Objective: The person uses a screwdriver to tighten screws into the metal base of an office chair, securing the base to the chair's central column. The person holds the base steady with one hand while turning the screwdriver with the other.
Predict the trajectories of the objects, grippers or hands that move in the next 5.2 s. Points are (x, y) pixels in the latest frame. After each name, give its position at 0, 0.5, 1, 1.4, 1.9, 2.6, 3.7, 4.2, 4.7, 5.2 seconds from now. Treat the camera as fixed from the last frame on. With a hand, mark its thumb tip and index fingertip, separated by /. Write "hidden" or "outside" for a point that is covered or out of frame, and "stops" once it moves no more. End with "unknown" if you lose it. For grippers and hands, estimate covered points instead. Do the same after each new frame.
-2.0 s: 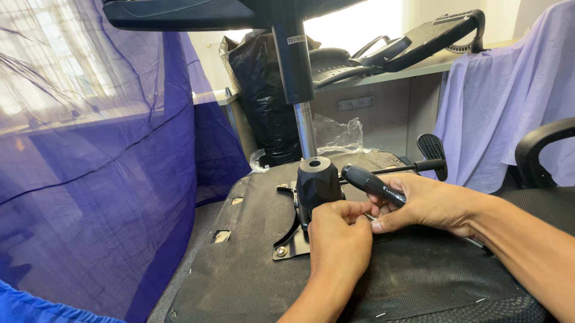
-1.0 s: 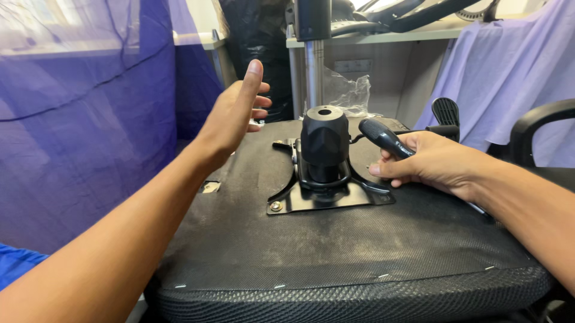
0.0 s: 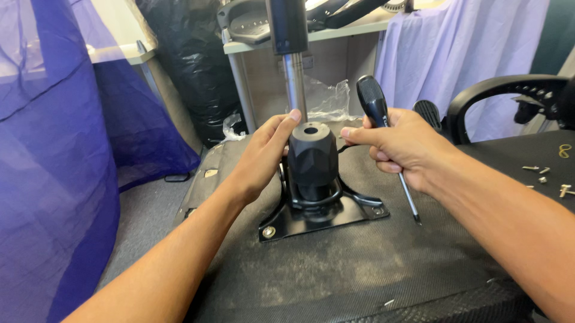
black-handled screwdriver: (379, 118) (414, 126) (552, 128) (568, 199) (538, 132) (380, 112) (394, 118) (449, 131) (435, 121) (376, 129)
office chair seat with metal base and column: (314, 190) (301, 187) (307, 183) (307, 181) (304, 176) (315, 183) (328, 190) (320, 172) (335, 174) (320, 179)
left hand: (293, 116)/(303, 126) (300, 116)/(316, 126) (313, 121)/(329, 128) (311, 122)/(328, 127) (302, 114)/(321, 125) (331, 136)/(311, 119) (341, 156)/(317, 144) (289, 152)/(289, 146) (260, 119)/(281, 142) (261, 127)/(274, 148)
right hand: (347, 133)/(367, 128) (374, 141)/(400, 137) (499, 141)/(525, 142) (544, 215)/(560, 221) (521, 141)/(535, 151) (375, 128)/(394, 122) (387, 128)/(396, 126) (446, 145)/(459, 127) (432, 139)/(462, 140) (368, 142)/(376, 138)

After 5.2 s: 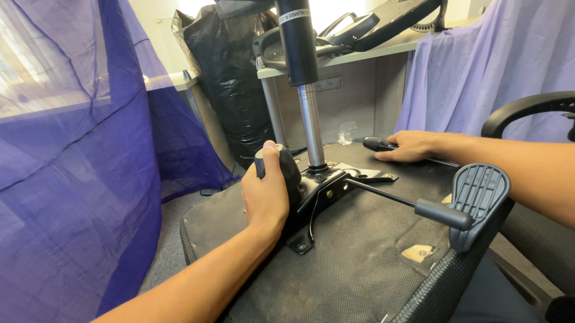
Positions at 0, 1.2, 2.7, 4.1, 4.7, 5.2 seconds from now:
black-handled screwdriver: (385, 145) (435, 154) (437, 155) (399, 114) stops
clear plastic bag: (317, 112) (317, 112) (483, 187) (441, 203) stops
left hand: (270, 145)/(283, 163) (236, 133)/(280, 153) (251, 139)/(286, 156) (247, 137)/(284, 154) stops
right hand: (376, 157)/(386, 155) (421, 163)/(451, 164) (459, 168)/(450, 166) (424, 72)/(381, 100) (425, 75)/(387, 105) (427, 74)/(390, 104)

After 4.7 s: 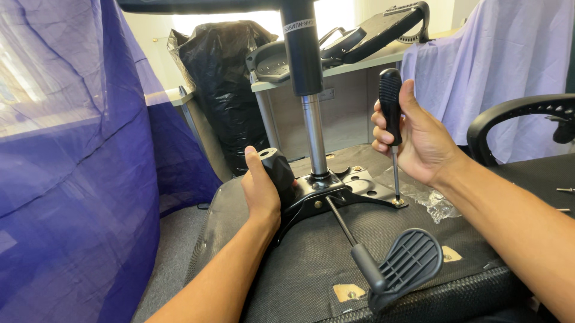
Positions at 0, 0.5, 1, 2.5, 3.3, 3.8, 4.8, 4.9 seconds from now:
black-handled screwdriver: (393, 123) (393, 120) (376, 117) (394, 109) (400, 115) (402, 115) (390, 112) (395, 111)
right hand: (415, 81)/(380, 110) (417, 79)/(383, 108) (396, 79)/(362, 114) (420, 68)/(378, 104) (422, 74)/(392, 105) (428, 71)/(393, 107) (412, 73)/(378, 111) (422, 72)/(382, 108)

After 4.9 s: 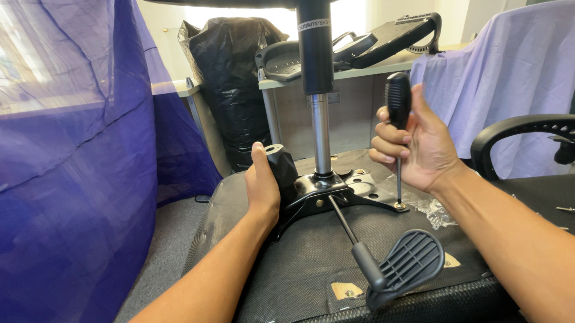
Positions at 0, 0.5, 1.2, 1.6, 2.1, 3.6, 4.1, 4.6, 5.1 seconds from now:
black-handled screwdriver: (399, 120) (403, 120) (418, 120) (405, 119) (405, 127) (400, 120) (400, 123) (401, 124) (406, 124)
right hand: (428, 84)/(386, 117) (427, 79)/(389, 113) (443, 82)/(406, 111) (431, 84)/(400, 114) (434, 85)/(402, 117) (426, 79)/(387, 110) (428, 79)/(389, 106) (426, 79)/(390, 109) (435, 79)/(397, 109)

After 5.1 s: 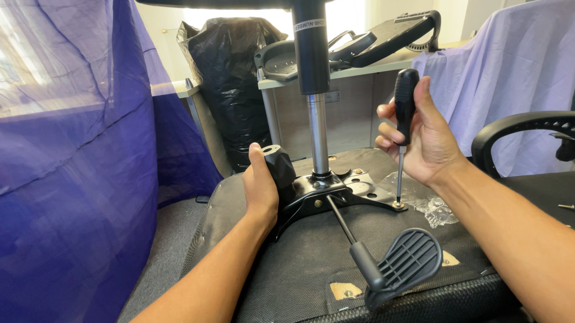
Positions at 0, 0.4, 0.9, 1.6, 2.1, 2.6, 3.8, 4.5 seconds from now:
black-handled screwdriver: (404, 123) (393, 119) (396, 117) (396, 118) (397, 122) (396, 123) (396, 126) (405, 124)
right hand: (432, 77)/(395, 108) (418, 78)/(376, 113) (419, 79)/(384, 110) (414, 76)/(380, 114) (424, 83)/(388, 110) (428, 70)/(393, 93) (388, 67)/(382, 81) (432, 49)/(398, 83)

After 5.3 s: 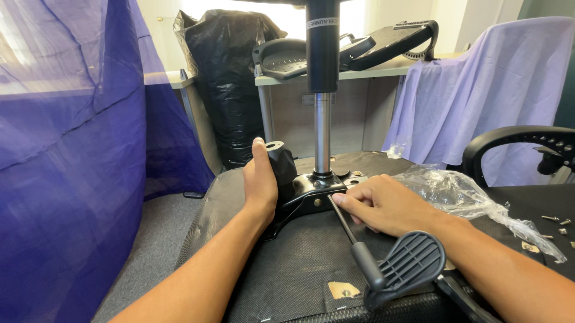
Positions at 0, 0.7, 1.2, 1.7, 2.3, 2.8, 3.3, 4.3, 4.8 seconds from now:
black-handled screwdriver: (463, 301) (377, 220) (333, 217) (363, 211) (413, 123) (412, 123) (417, 121) (418, 122) (410, 117)
right hand: (336, 200)/(366, 219) (360, 143)/(373, 165) (351, 212)/(349, 207) (378, 218)/(359, 198) (419, 77)/(405, 98) (427, 74)/(404, 101) (441, 70)/(407, 103) (457, 68)/(402, 113) (433, 65)/(393, 103)

